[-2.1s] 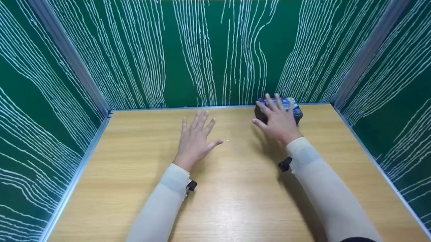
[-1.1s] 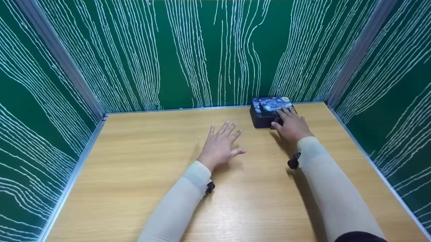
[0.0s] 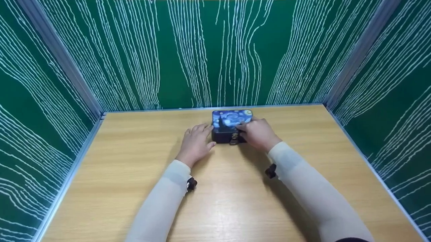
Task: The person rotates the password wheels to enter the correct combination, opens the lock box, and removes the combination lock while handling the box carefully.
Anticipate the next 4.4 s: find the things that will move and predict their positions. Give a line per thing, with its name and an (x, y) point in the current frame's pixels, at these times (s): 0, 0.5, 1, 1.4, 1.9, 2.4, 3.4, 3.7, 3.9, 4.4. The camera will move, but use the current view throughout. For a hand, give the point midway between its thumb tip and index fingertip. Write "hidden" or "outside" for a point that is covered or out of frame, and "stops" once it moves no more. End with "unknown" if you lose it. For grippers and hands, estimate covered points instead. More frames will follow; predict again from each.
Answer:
Starry Night patterned tin lock box: (232, 126) (221, 131) (218, 135) stops
small combination padlock: (234, 141) (222, 147) (219, 151) (218, 154) stops
left hand: (223, 133) (218, 135) (215, 140) (213, 144) (216, 140) (226, 154) stops
right hand: (246, 129) (236, 135) (234, 140) (234, 143) (234, 141) (232, 159) (231, 159) (234, 158) (236, 159) (233, 155)

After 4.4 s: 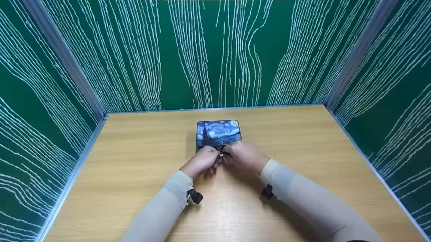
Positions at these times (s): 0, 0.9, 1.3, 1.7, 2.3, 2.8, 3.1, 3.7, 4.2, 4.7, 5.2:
left hand: (227, 156) (231, 149) stops

